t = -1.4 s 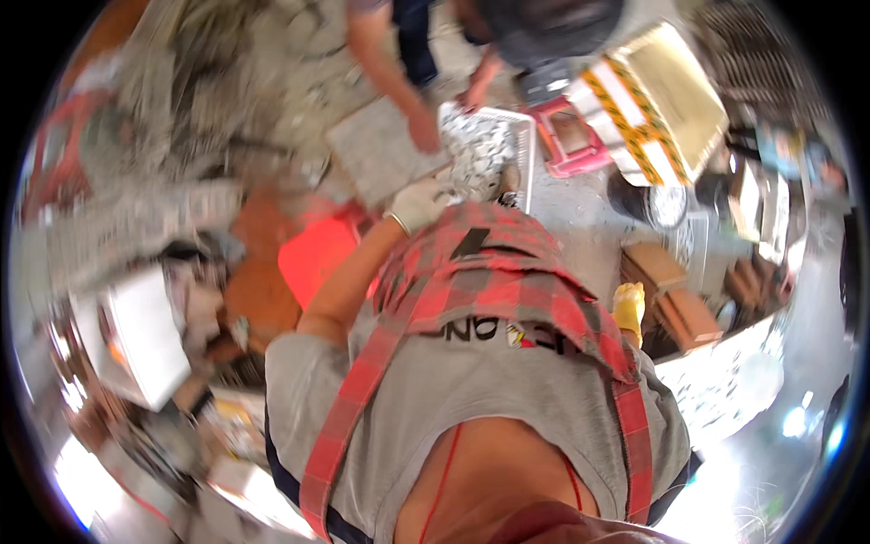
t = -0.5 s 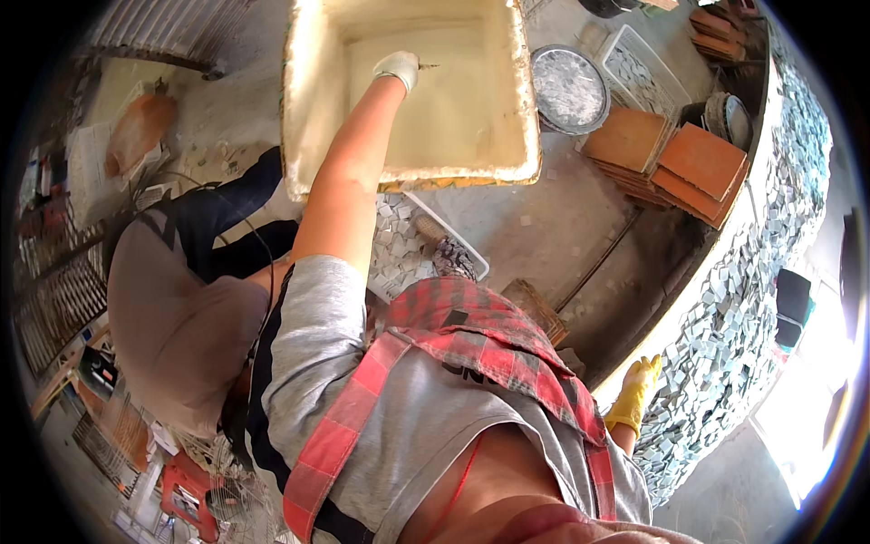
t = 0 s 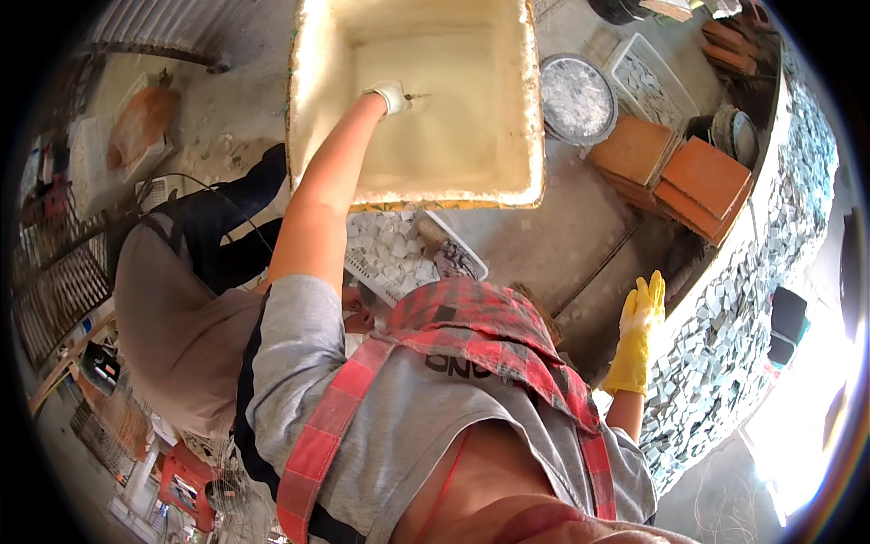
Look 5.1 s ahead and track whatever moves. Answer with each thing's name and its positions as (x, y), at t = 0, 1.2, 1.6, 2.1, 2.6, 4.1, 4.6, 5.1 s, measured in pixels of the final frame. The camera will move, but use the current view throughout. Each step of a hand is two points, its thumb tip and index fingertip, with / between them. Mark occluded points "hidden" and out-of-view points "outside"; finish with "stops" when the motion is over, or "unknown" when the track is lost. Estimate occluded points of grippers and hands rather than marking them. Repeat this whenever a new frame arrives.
small metal hand tool: (413, 97) hidden (387, 135) (409, 275) (368, 391) (385, 412) stops
translucent white mesh sheet: hidden hidden (386, 58) (450, 62) hidden hidden hidden hidden
left hand: (399, 101)/(399, 98) (400, 115)/(394, 120) (387, 161)/(380, 152) (409, 291)/(402, 277) (369, 398)/(366, 385) (390, 419)/(390, 414) stops
right hand: (638, 294)/(644, 281) (468, 142)/(459, 113) (426, 75)/(435, 81) (529, 20)/(521, 16) unknown

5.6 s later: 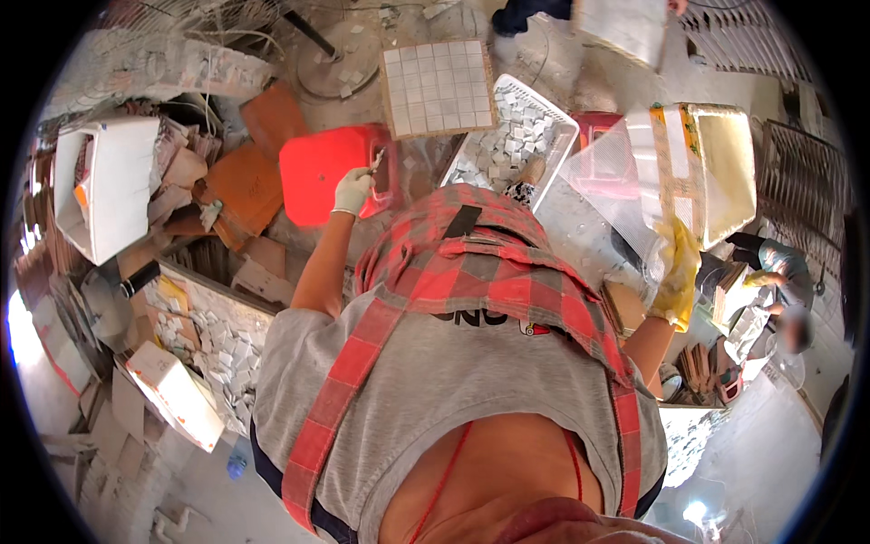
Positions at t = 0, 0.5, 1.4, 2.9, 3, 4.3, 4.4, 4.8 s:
small metal hand tool: (377, 162) (452, 161) (444, 186) (385, 139) (386, 138) (392, 144) stops
translucent white mesh sheet: (628, 184) (548, 118) (513, 143) (436, 89) stops
left hand: (368, 177)/(370, 170) (442, 170)/(447, 165) (436, 188)/(443, 187) (380, 143)/(381, 140) (382, 143)/(383, 140) (390, 150)/(389, 147) (391, 151)/(389, 146) (393, 161)/(390, 151)
right hand: (686, 230)/(675, 213) (595, 119)/(580, 117) (550, 132)/(536, 131) (468, 74)/(458, 76) (468, 74)/(459, 77) (477, 87)/(477, 85) (475, 62)/(481, 62) (407, 104)/(395, 90)

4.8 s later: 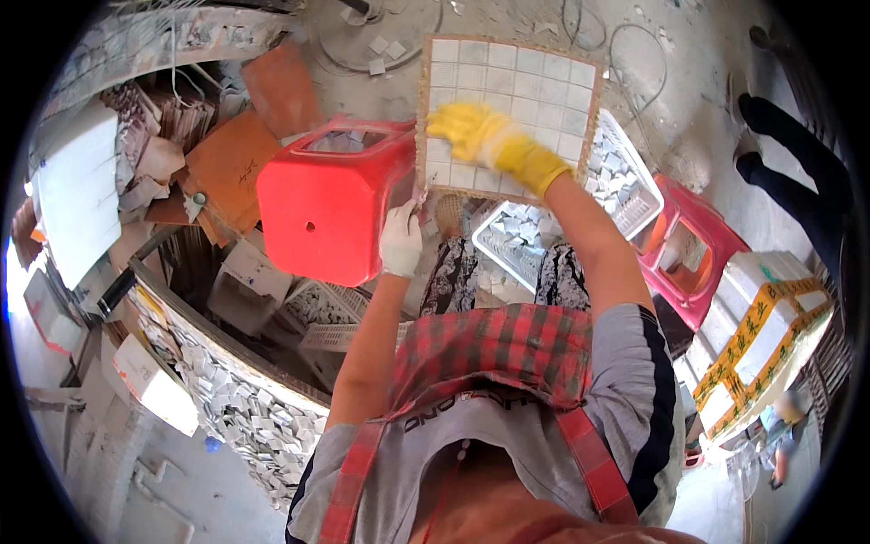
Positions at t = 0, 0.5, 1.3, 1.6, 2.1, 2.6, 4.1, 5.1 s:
small metal hand tool: (419, 201) (391, 180) (404, 254) (385, 277) (369, 307) (369, 294) (684, 385) (712, 508)
left hand: (413, 219)/(413, 202) (414, 188)/(409, 182) (422, 266)/(419, 257) (402, 290)/(401, 283) (385, 318)/(385, 310) (388, 306)/(386, 295) (683, 398)/(678, 380) (697, 520)/(710, 498)
right hand: (453, 138)/(440, 110) (503, 124)/(495, 93) (553, 140)/(550, 112) (489, 55)/(508, 25) (511, 80)/(528, 54) (590, 174)/(597, 157) (798, 406)/(799, 379) (769, 414)/(786, 406)

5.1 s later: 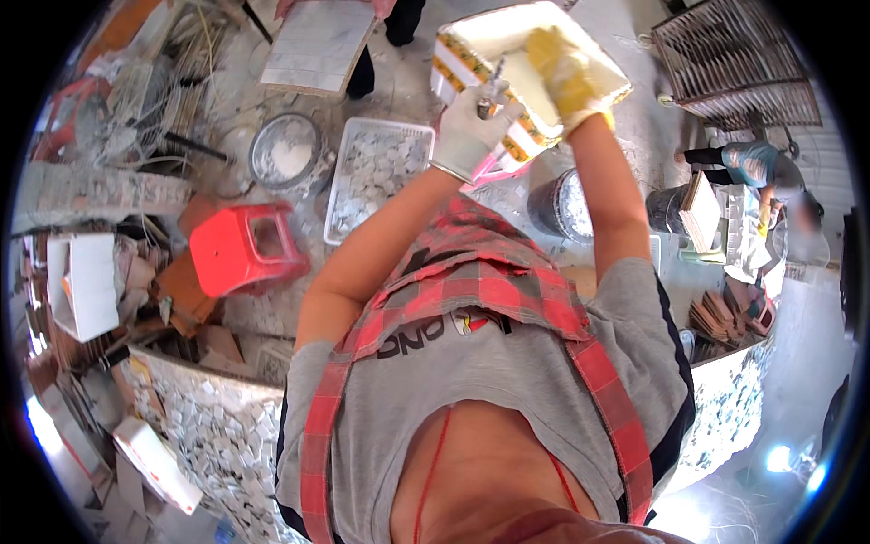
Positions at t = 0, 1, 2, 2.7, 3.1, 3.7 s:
small metal hand tool: (492, 84) (566, 59) (542, 24) (545, 42) (542, 41) (519, 33)
left hand: (524, 111)/(506, 98) (550, 77)/(550, 57) (541, 43)/(536, 35) (538, 63)/(541, 48) (534, 59)/(533, 42) (524, 60)/(510, 47)
right hand: (548, 63)/(537, 39) (506, 71)/(505, 70) (514, 54)/(514, 52) (525, 63)/(528, 63) (522, 64)/(525, 62) (500, 48)/(504, 39)

